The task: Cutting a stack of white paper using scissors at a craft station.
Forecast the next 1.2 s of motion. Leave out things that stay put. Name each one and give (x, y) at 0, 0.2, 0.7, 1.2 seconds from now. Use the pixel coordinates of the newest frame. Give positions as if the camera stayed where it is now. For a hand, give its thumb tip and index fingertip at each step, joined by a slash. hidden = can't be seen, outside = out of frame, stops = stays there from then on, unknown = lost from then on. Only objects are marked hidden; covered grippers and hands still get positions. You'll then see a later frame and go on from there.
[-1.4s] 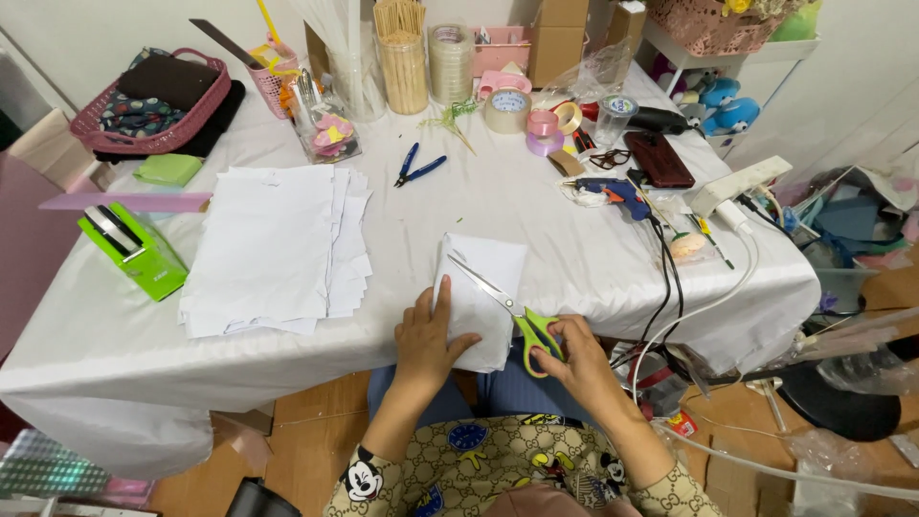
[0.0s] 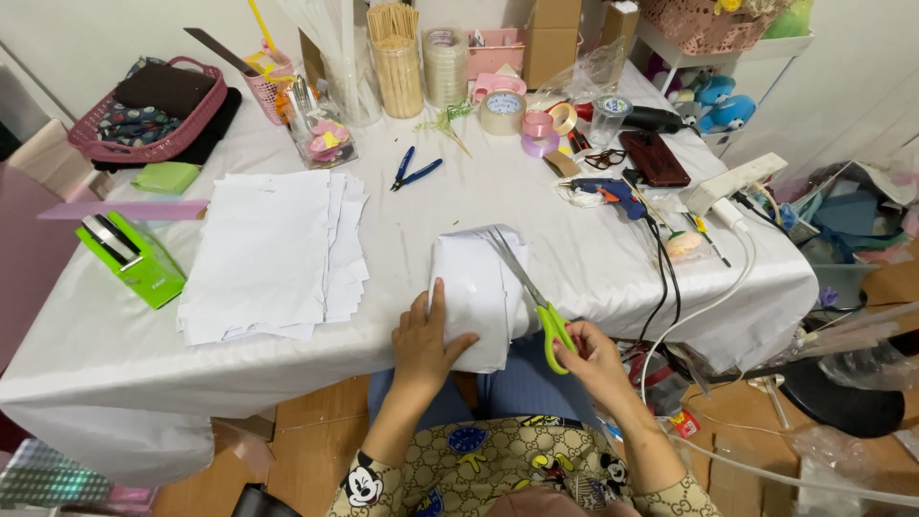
left hand: (477, 335)/(435, 282) (474, 324)/(429, 279) (454, 325)/(447, 318) (458, 358)/(433, 318)
right hand: (548, 348)/(555, 337) (556, 344)/(562, 341) (569, 344)/(571, 342) (565, 351)/(566, 346)

